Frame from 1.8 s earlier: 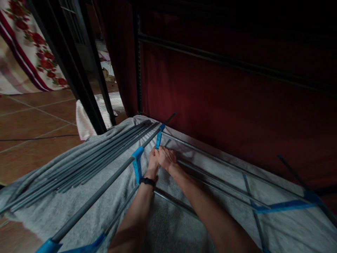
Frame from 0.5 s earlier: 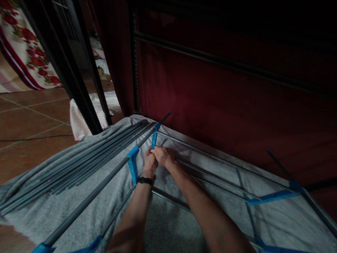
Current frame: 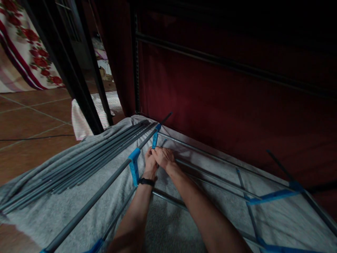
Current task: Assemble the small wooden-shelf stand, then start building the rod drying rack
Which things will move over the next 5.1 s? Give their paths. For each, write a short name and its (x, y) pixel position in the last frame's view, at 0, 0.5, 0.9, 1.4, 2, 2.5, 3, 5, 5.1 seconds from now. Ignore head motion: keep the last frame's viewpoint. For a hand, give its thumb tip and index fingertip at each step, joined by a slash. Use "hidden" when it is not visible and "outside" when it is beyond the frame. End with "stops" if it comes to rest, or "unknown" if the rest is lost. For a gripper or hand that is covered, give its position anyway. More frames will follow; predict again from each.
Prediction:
gray rod rack frame with blue brackets: (187, 204) (186, 205) (186, 205) (195, 207) (194, 208) (195, 211) (195, 209) (198, 211) (198, 211)
left hand: (159, 152)/(154, 153) (159, 152)/(155, 149) (159, 153)/(157, 150) (162, 151)/(158, 149) (162, 152)/(160, 150) (160, 157)/(160, 153) stops
right hand: (153, 150)/(156, 153) (153, 153)/(155, 153) (154, 153)/(154, 153) (171, 162)/(167, 158) (171, 163)/(166, 157) (173, 164)/(168, 160) (173, 164)/(168, 160) (178, 154)/(173, 147) (178, 155)/(172, 148)

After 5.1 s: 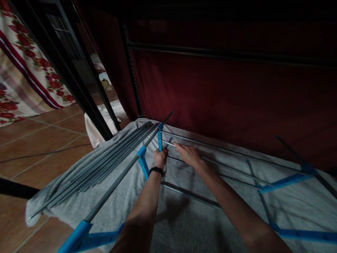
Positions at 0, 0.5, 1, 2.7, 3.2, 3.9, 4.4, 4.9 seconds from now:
gray metal rod: (206, 162) (205, 160) (204, 157) (199, 154) (199, 153) (198, 155) (201, 157) (201, 156)
left hand: (166, 153)/(165, 151) (166, 154)/(166, 151) (166, 157)/(163, 153) (266, 181)/(263, 182) (267, 183)/(262, 183) (261, 184)/(256, 176) (188, 145)/(179, 147) (179, 148)/(179, 145)
right hand: (179, 150)/(173, 144) (177, 149)/(173, 145) (232, 180)/(229, 171) unknown

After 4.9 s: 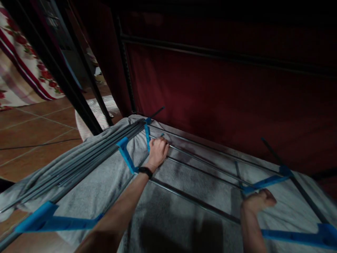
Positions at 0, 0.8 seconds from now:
gray rod rack frame with blue brackets: (187, 197) (179, 193)
left hand: (167, 146)/(167, 144) (152, 138)/(152, 142)
right hand: (259, 190)/(259, 189) (147, 138)/(150, 138)

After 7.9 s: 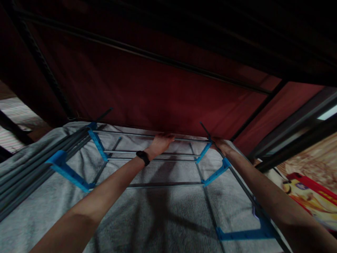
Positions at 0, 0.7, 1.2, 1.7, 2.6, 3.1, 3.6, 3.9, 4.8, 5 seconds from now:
left hand: (172, 141)/(174, 139) (172, 142)/(174, 140) (173, 143)/(175, 138) (131, 168)/(134, 160) (133, 189)/(137, 186) (133, 191)/(137, 188) (133, 191)/(137, 187) (133, 191)/(137, 188) (136, 188)/(139, 186) (136, 189)/(139, 186)

